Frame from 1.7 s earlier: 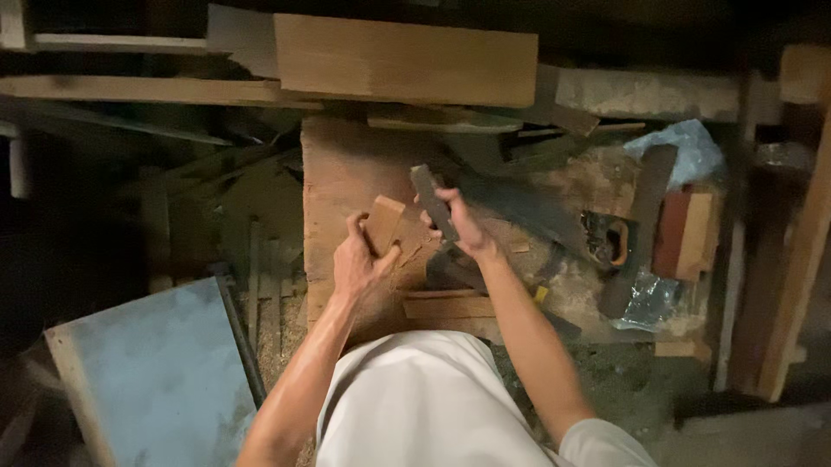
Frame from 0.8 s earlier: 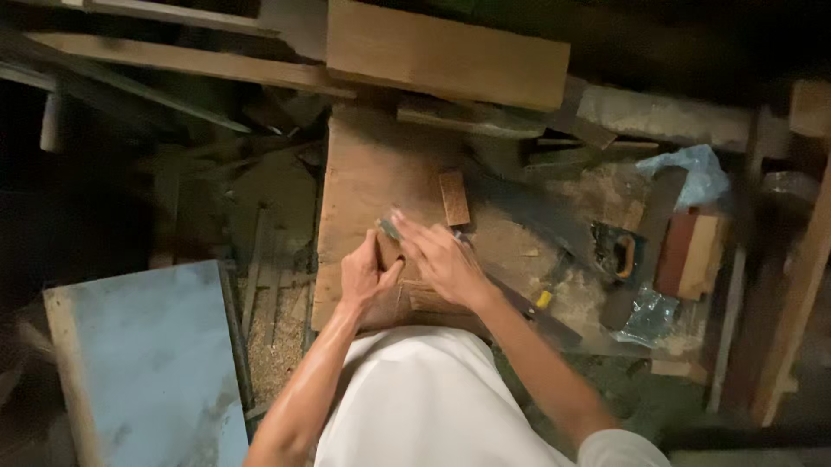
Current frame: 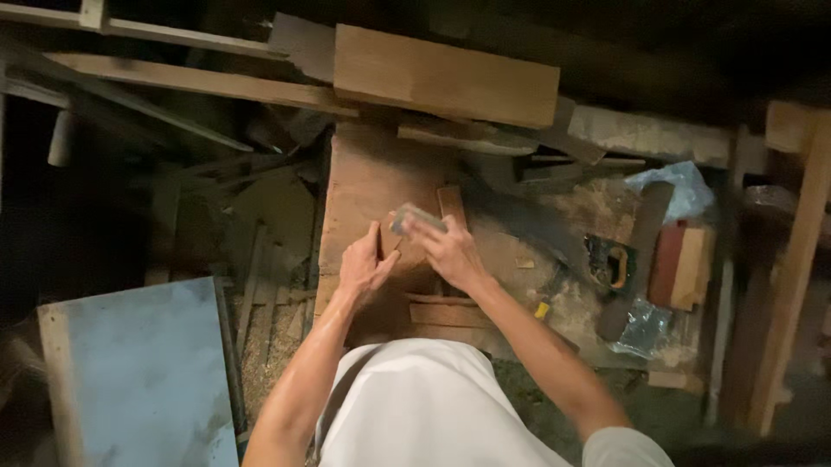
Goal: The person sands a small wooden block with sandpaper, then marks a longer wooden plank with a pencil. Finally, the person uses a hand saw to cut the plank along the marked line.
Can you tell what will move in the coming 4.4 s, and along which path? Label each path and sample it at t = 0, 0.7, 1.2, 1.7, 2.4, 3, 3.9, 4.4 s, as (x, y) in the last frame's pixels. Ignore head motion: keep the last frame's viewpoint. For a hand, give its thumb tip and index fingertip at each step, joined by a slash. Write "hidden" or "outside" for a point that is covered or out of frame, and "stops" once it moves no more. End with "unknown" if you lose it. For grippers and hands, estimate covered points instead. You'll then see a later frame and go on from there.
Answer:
dark grey sanding block: (419, 222) (441, 189) (440, 169) stops
long wooden plank: (364, 275) (358, 268) (359, 265) (356, 267) (354, 265) (348, 274) (346, 282) (348, 281)
small wooden block: (451, 205) (455, 206) (457, 206) (427, 215) (401, 200) (401, 200) (406, 202) (393, 202)
left hand: (396, 252)/(375, 221) (409, 217)/(391, 187) (394, 237)/(379, 217) (401, 238)/(390, 213) (401, 231)/(383, 201) (404, 232)/(383, 208) (405, 226)/(385, 204) (403, 211)/(378, 191)
right hand: (426, 236)/(412, 213) (442, 194)/(451, 178) (445, 226)/(469, 192) (415, 232)/(445, 186) (413, 197)/(427, 185) (410, 186)/(413, 177) (422, 191)/(424, 173) (408, 252)/(411, 235)

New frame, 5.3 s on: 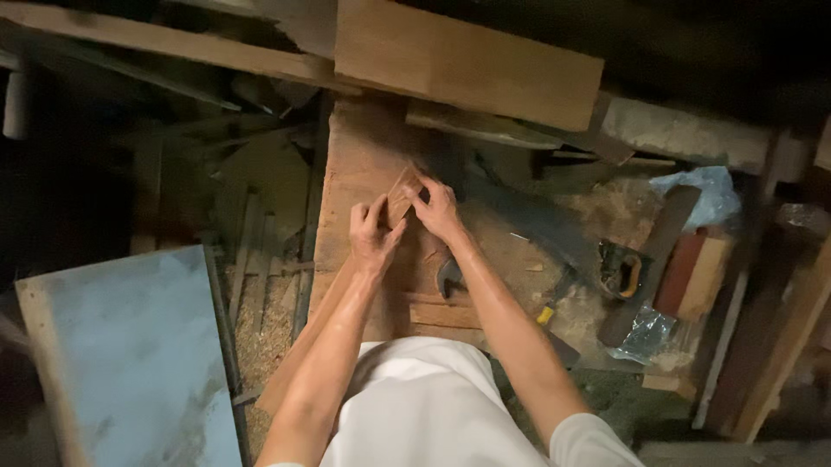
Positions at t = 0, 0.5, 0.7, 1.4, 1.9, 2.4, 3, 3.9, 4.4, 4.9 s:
black pencil: hidden hidden hidden hidden hidden hidden (464, 197) (398, 229) (399, 221) (398, 219)
left hand: (402, 223)/(382, 196) (400, 226)/(379, 200) (405, 226)/(380, 202) (401, 227)/(379, 202) (405, 225)/(373, 197) (370, 244)/(349, 226) (376, 239)/(359, 232) (374, 221)/(363, 220) (375, 218)/(362, 215) (373, 217)/(361, 213)
right hand: (404, 187)/(412, 172) (409, 176)/(424, 177) (407, 172)/(419, 171) (404, 167)/(416, 172) (442, 163)/(450, 171) (489, 169)/(501, 167) (446, 199)/(463, 178) (392, 232)/(404, 232) (394, 224)/(406, 226) (392, 222)/(404, 225)

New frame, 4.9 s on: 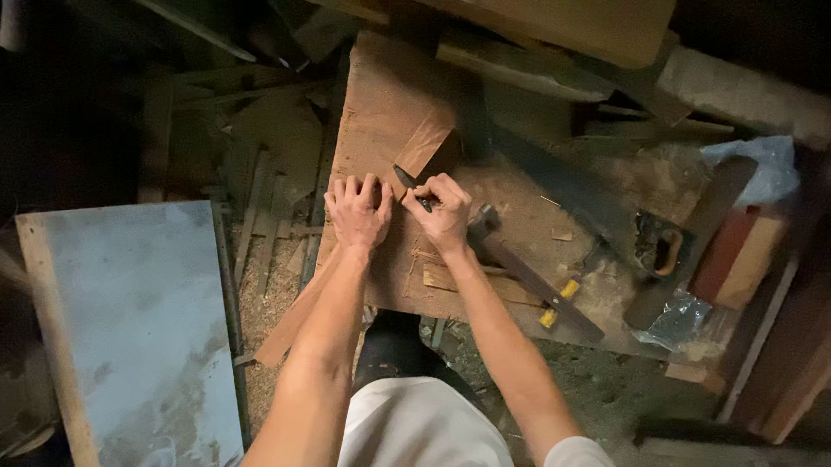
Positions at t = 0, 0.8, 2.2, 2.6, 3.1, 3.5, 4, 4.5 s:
black pencil: (413, 188) (424, 199) (417, 189) (418, 195) (426, 202) (414, 191) (425, 202) (442, 211)
right hand: (406, 192)/(420, 195) (421, 204)/(427, 203) (405, 179)/(421, 188) (406, 186)/(422, 194) (409, 181)/(422, 192) (398, 181)/(413, 189) (412, 185)/(426, 195) (424, 191)/(435, 204)

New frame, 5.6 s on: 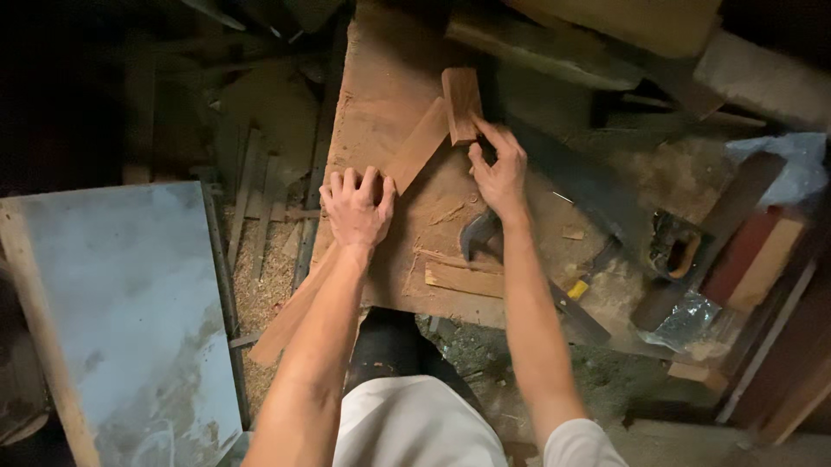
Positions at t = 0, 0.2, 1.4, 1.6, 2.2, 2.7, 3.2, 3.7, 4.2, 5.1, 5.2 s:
long wooden plank: (351, 231) (353, 228) (351, 222) (356, 220) (357, 221) (352, 233) (346, 243) (306, 259) (300, 249) stops
small thin metal blade: (562, 197) (562, 197) (562, 197) (562, 197) (562, 197) hidden hidden hidden (411, 211) (401, 187) (400, 188)
left hand: (388, 178)/(373, 174) (389, 179)/(374, 173) (395, 177)/(370, 169) (399, 184)/(370, 172) (400, 185)/(373, 174) (401, 188)/(370, 173) (398, 207)/(377, 178) (393, 232)/(374, 208) (363, 189)/(354, 190) stops
right hand: (472, 143)/(475, 116) (497, 143)/(510, 115) (534, 204)/(535, 195) (563, 210)/(567, 198) (558, 197)/(562, 191) (493, 204)/(494, 187) (420, 180)/(419, 169) (403, 190)/(397, 179) (410, 212)/(405, 202) (401, 190)/(398, 181) (400, 192)/(397, 183)

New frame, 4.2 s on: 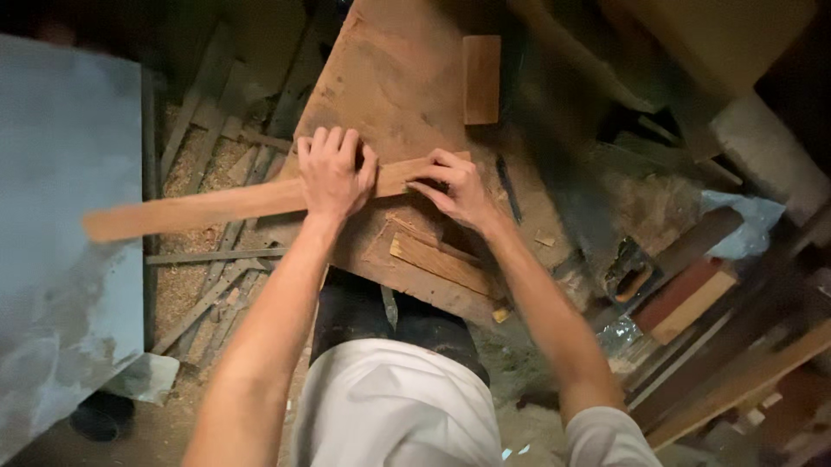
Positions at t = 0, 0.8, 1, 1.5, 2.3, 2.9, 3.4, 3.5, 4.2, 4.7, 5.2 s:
small thin metal blade: (412, 185) (410, 157) (408, 158) (408, 158) (406, 159) (406, 158) (409, 163) (407, 159) (408, 166) (405, 157) (404, 155)
right hand: (413, 188)/(412, 175) (412, 161)/(412, 151) (410, 163)/(410, 152) (411, 163)/(409, 154) (409, 162)/(408, 152) (409, 162)/(408, 152) (407, 165)/(410, 156) (410, 163)/(411, 154) (405, 168)/(410, 159) (406, 162)/(405, 153) (408, 159)/(406, 151)

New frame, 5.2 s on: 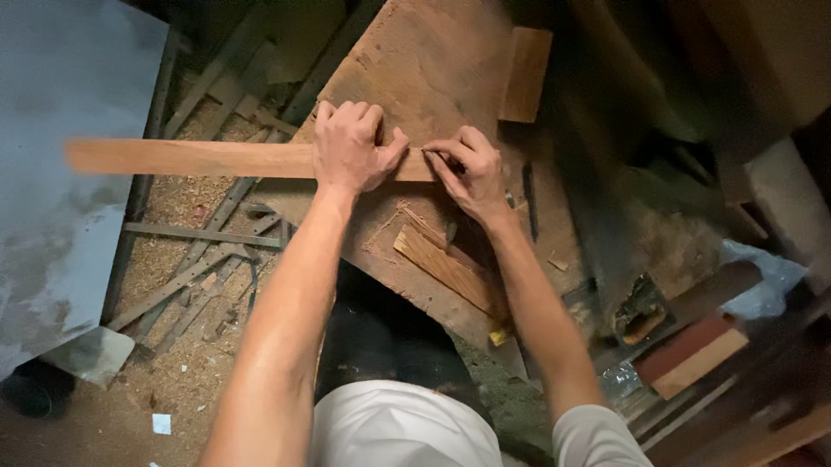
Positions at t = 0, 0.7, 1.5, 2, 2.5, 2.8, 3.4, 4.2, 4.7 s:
small thin metal blade: (427, 150) (430, 161) (427, 164) (430, 156) (426, 161) stops
right hand: (431, 154)/(432, 146) (426, 165)/(435, 158) (427, 169)/(433, 160) (432, 161)/(433, 150) (429, 166)/(429, 153) (428, 167)/(432, 155) stops

